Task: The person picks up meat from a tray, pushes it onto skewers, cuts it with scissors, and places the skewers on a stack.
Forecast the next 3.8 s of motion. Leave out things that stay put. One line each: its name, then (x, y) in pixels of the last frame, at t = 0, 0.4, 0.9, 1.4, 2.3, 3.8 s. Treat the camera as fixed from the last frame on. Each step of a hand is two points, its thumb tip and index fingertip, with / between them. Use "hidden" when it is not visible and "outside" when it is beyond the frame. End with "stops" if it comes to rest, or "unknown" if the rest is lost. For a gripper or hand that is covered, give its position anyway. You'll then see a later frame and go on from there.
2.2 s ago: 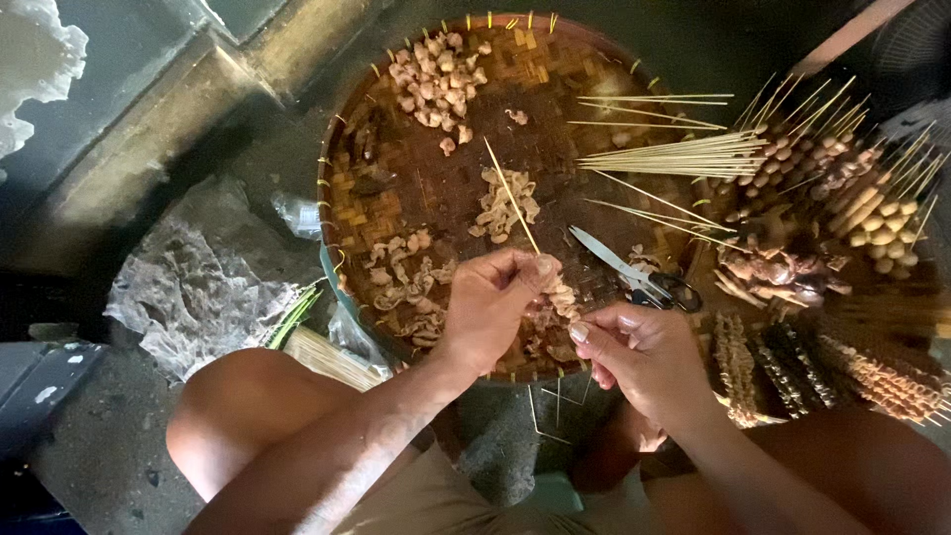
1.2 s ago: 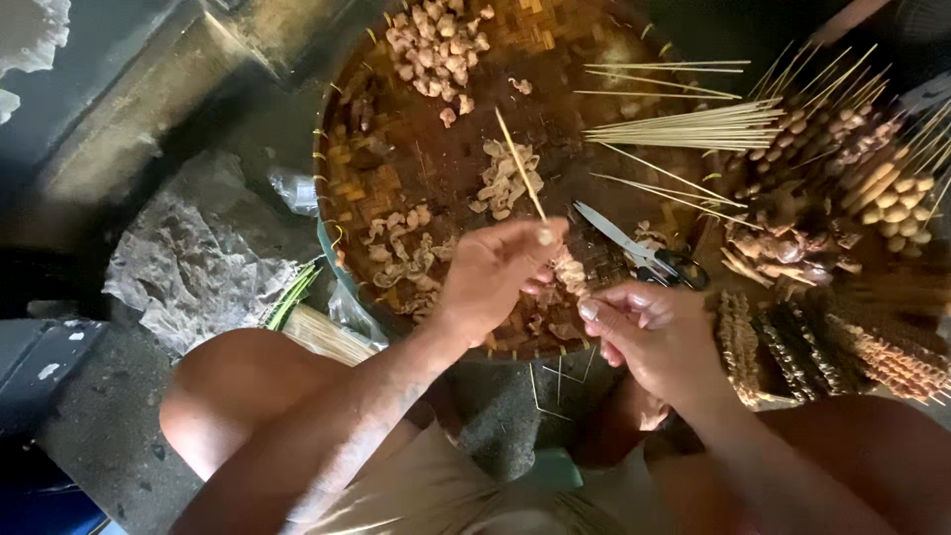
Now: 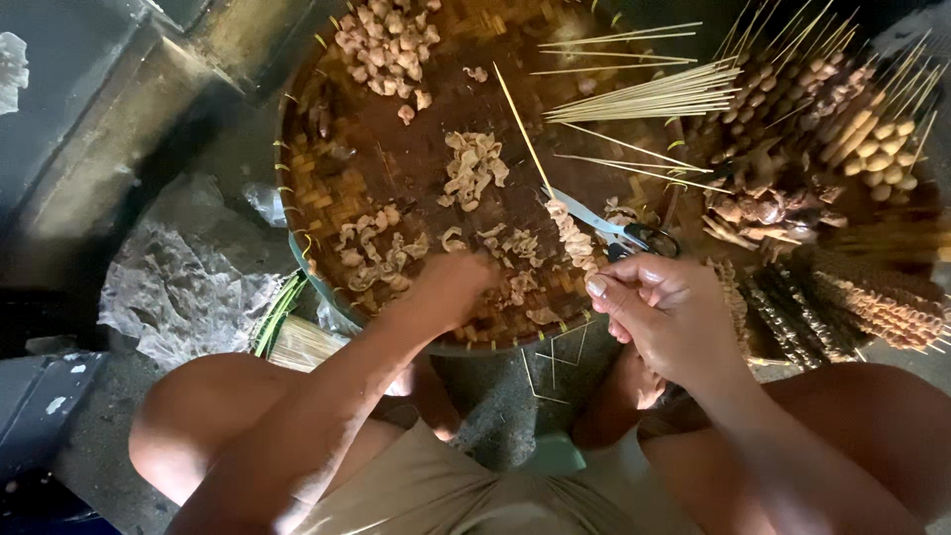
bamboo skewer with meat: (554, 199) (546, 198) (551, 198) (553, 200) (517, 255) (508, 259)
small folded meat piece: (557, 210) (551, 209) (556, 208) (556, 210) (531, 269) (522, 273)
small meat strip: hidden hidden hidden (501, 273) (430, 171) (413, 164)
left hand: (475, 293)/(478, 299) (516, 287)/(507, 281) (497, 278)/(489, 281) (500, 281)/(489, 289) (428, 164)/(433, 160) (408, 162)/(424, 175)
right hand: (594, 287)/(596, 286) (589, 286)/(591, 284) (596, 289)/(597, 284) (599, 290)/(599, 285) (591, 335)/(590, 340) (576, 330)/(585, 349)

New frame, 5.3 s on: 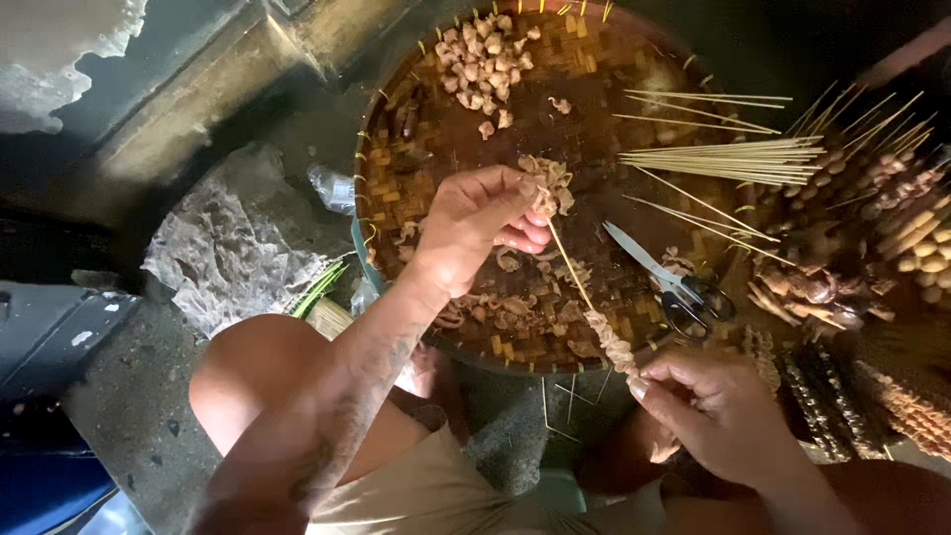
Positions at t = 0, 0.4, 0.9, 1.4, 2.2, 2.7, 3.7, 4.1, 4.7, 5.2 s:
bamboo skewer with meat: (584, 297) (584, 292) (585, 289) (596, 273) (601, 263) (643, 241) (629, 235) (655, 206) (628, 204) (646, 198)
small folded meat piece: (596, 320) (597, 316) (596, 313) (605, 298) (605, 283) (647, 263) (632, 256) (653, 223) (627, 222) (644, 216)
small meat strip: (541, 201) (540, 200) (545, 194) (596, 259) (601, 265) (644, 246) (629, 240) (655, 204) (628, 204) (647, 199)
pale meat piece: hidden hidden hidden hidden (533, 197) (527, 203) (540, 199) (588, 235) (603, 283) hidden
left hand: (536, 189)/(541, 207) (523, 198)/(534, 224) (544, 188)/(545, 221) (599, 255)/(600, 274) (582, 248)/(587, 245) (529, 196)/(521, 213) (543, 196)/(549, 190) (583, 251)/(589, 247) (597, 283)/(589, 272) (482, 225)/(481, 229)
right hand: (638, 383)/(657, 411) (638, 379)/(643, 392) (634, 378)/(650, 399) (627, 361)/(625, 374) (629, 360)/(623, 369) (656, 339)/(652, 347) (649, 325)/(647, 331) (656, 298)/(636, 297) (634, 295)/(627, 299) (635, 285)/(624, 289)

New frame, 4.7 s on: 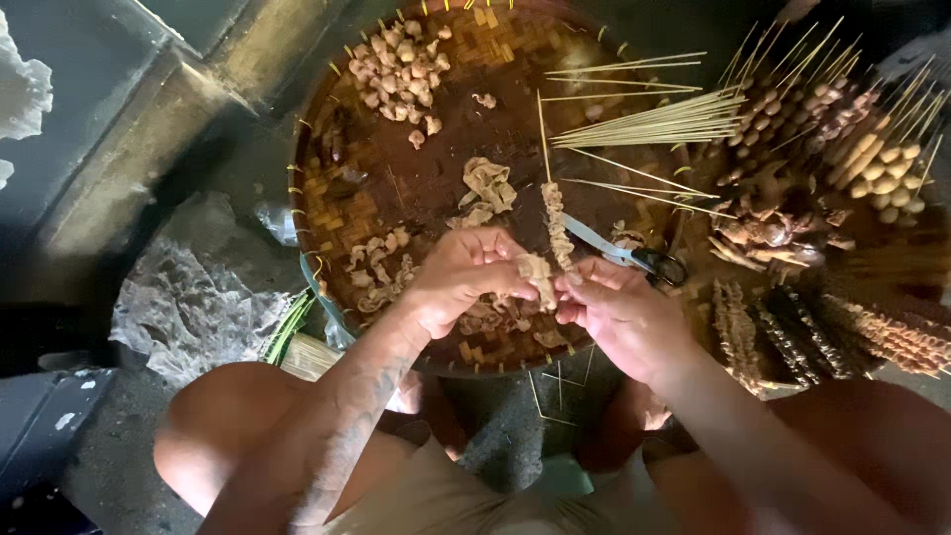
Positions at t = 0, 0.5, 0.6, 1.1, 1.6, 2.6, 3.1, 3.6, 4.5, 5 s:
bamboo skewer with meat: (551, 193) (566, 185) (557, 188) (561, 188) (555, 193) (514, 270) stops
small folded meat piece: (554, 211) (568, 203) (559, 208) (563, 208) (558, 212) (529, 290) stops
small meat strip: (551, 193) (567, 185) (557, 190) (561, 190) (556, 196) (521, 275) stops
long wrinkled meat strip: (473, 215) (473, 215) (473, 215) (475, 203) (481, 194) (430, 184) (441, 174) (445, 175) (447, 189) (443, 186)
left hand: (531, 280)/(524, 269) (426, 236)/(427, 239) (447, 232)/(444, 232) (466, 202)/(483, 200) (471, 181)/(482, 180) (435, 165)/(429, 147) (439, 170)/(437, 151) (436, 178)/(429, 153) stops
right hand: (573, 283)/(569, 288) (571, 274)/(564, 278) (562, 280)/(558, 282) (569, 283)/(567, 288) (563, 288)/(560, 289) (571, 351)/(572, 360) (571, 347)/(568, 351) (563, 342)/(560, 354) (564, 348)/(563, 356) (565, 346)/(571, 358)

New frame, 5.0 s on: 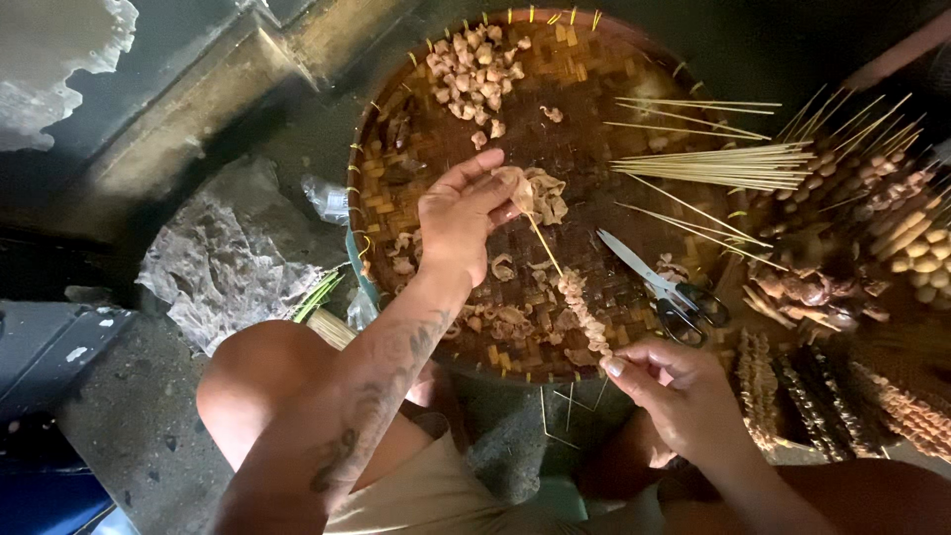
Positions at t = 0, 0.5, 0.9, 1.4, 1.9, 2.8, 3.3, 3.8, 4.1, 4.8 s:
long wrinkled meat strip: (516, 189) (532, 192) (535, 195) (527, 199) (528, 198) (528, 191) (529, 200) (525, 198) (528, 196) (532, 201)
left hand: (510, 178)/(503, 158) (521, 182)/(522, 163) (532, 190)/(528, 167) (520, 177)/(517, 165) (517, 179)/(514, 153) (515, 177)/(509, 158) (503, 172)/(496, 154) (499, 176)/(479, 156) (504, 178)/(480, 154) (516, 175)/(503, 147)
right hand: (608, 366)/(611, 379) (611, 366)/(607, 374) (613, 367)/(610, 375) (614, 369)/(607, 373) (615, 367)/(611, 380) (610, 356)/(604, 360) (602, 363)/(597, 369) (603, 361)/(598, 355) (605, 355)/(599, 354) (608, 362)/(603, 369)

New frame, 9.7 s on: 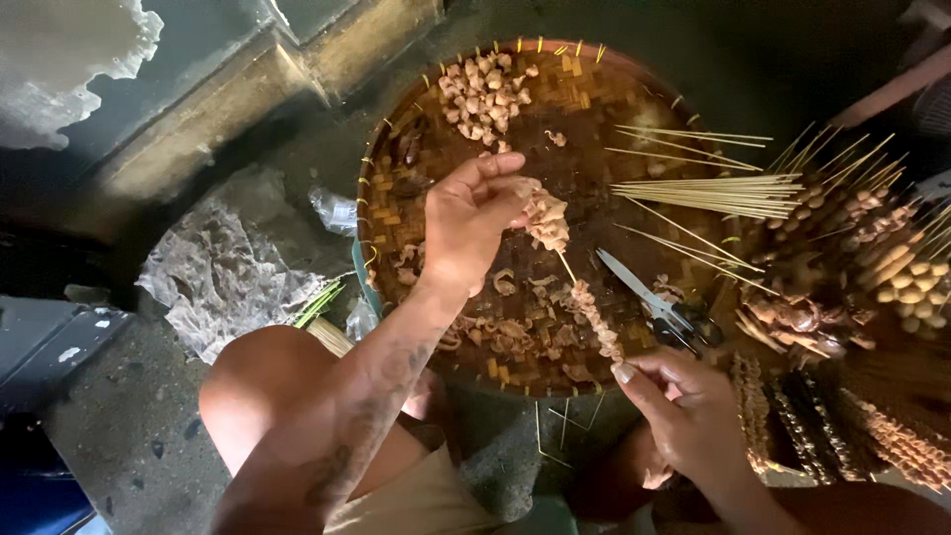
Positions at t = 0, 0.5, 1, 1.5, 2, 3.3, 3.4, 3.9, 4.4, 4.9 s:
long wrinkled meat strip: (545, 220) (552, 218) (544, 226) (546, 226) (549, 222) (556, 236) (563, 247) (578, 259) (568, 263) (563, 267)
left hand: (524, 191)/(520, 164) (521, 195)/(530, 163) (522, 197)/(539, 167) (518, 200)/(546, 173) (529, 190)/(547, 177) (547, 212)/(560, 228) (555, 227)/(568, 234) (585, 257)/(569, 259) (573, 267)/(572, 256) (556, 240)/(560, 230)
right hand: (621, 375)/(618, 374) (633, 371)/(627, 369) (633, 381)/(627, 384) (633, 375)/(631, 384) (634, 374)/(634, 379) (623, 372)/(620, 377) (623, 371)/(618, 376) (622, 366)/(621, 376) (611, 372)/(606, 374) (607, 372)/(604, 388)

